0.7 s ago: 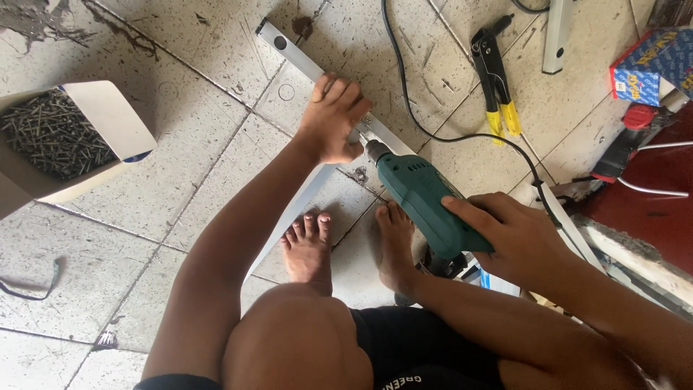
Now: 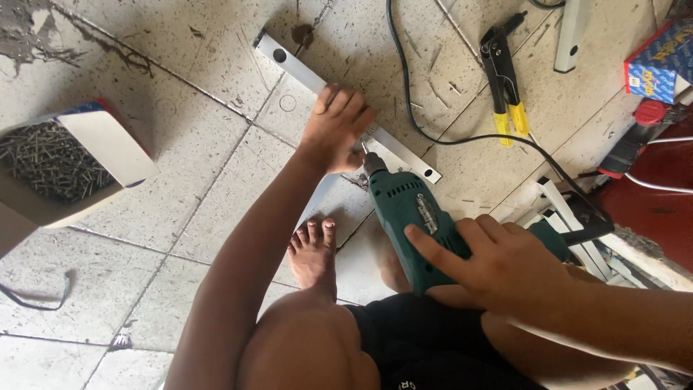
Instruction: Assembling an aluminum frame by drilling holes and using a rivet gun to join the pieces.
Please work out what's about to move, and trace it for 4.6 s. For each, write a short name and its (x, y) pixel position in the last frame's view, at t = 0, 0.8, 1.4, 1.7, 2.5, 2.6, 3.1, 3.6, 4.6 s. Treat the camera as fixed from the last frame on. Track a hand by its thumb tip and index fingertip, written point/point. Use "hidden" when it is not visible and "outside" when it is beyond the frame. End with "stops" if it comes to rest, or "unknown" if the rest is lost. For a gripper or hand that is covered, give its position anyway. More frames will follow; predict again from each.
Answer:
green electric drill: (420, 225) (401, 223) (398, 219) (406, 219) (521, 165) (519, 168) (515, 174) stops
black rivet gun with yellow handles: (502, 78) (502, 78) (502, 78) (502, 78) (502, 78) (502, 78) (502, 78) (536, 71) (423, 177)
small metal rivet: hidden hidden hidden hidden hidden hidden hidden (275, 191) (334, 182)
left hand: (361, 152)/(372, 112) (359, 148)/(373, 106) (361, 146)/(376, 103) (358, 150)/(374, 103) (137, 171)/(110, 171) (46, 163)/(50, 164) (73, 140)/(63, 132) (274, 191)/(269, 206) (309, 172)/(310, 187)
right hand: (432, 289)/(413, 227) (446, 253)/(390, 233) (418, 275)/(388, 227) (421, 271)/(393, 213) (517, 191)/(505, 178) (511, 193)/(500, 174) (518, 106)/(553, 71) (557, 124)/(550, 94) (449, 205)/(451, 221)

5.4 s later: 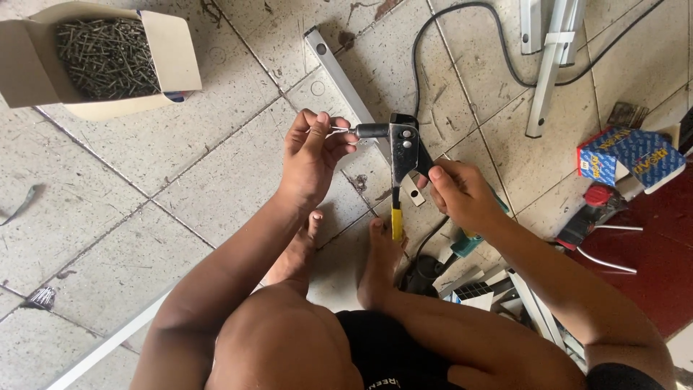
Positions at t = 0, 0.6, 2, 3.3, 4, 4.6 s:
black rivet gun with yellow handles: (412, 160) (401, 168) (384, 175) (402, 179) (399, 169) (396, 169)
left hand: (319, 110)/(321, 126) (341, 105)/(342, 127) (371, 152)/(385, 130) (391, 161)/(399, 149) (386, 170)/(393, 157) (387, 170)/(393, 154)
right hand: (437, 167)/(426, 191) (420, 185)/(412, 199) (396, 189)/(402, 168) (419, 204)/(427, 185) (417, 190)/(426, 181) (411, 189)/(425, 183)

